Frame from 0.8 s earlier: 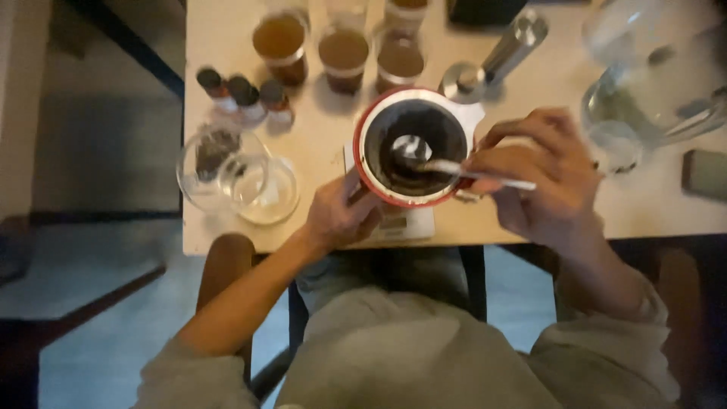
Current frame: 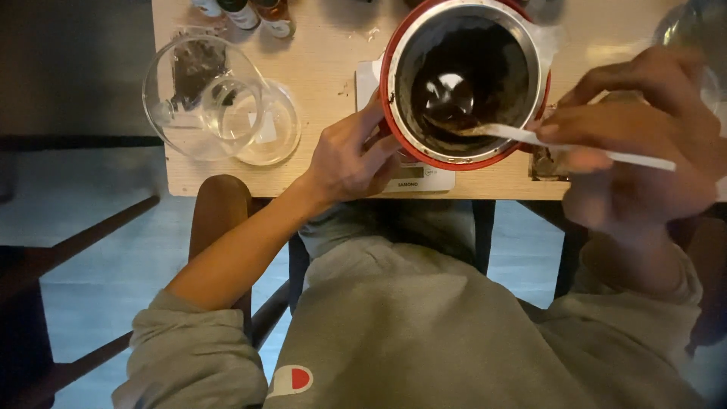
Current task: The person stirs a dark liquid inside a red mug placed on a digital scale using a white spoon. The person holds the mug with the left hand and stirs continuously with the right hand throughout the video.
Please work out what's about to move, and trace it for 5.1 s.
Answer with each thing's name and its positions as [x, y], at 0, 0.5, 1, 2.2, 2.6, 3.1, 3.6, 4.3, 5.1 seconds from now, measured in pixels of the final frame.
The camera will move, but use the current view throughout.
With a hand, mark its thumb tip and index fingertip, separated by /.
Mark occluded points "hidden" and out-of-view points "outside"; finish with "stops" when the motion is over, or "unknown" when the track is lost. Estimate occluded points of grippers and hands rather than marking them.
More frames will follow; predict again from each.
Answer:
white plastic spoon: [548, 141] [569, 120] [555, 156] [582, 111] [552, 112] [561, 111] [549, 124] [548, 103] [550, 89]
left hand: [395, 141]/[404, 134] [392, 140]/[405, 138] [402, 143]/[407, 139] [398, 141]/[409, 139] [399, 140]/[408, 139] [396, 139]/[412, 138] [403, 143]/[419, 136] [410, 153]/[419, 133] [405, 149]/[417, 133]
right hand: [580, 157]/[548, 123] [590, 159]/[579, 113] [631, 157]/[580, 132] [633, 142]/[593, 101] [595, 122]/[559, 95] [591, 146]/[572, 101] [564, 143]/[550, 105] [556, 99]/[536, 89] [554, 75]/[535, 84]

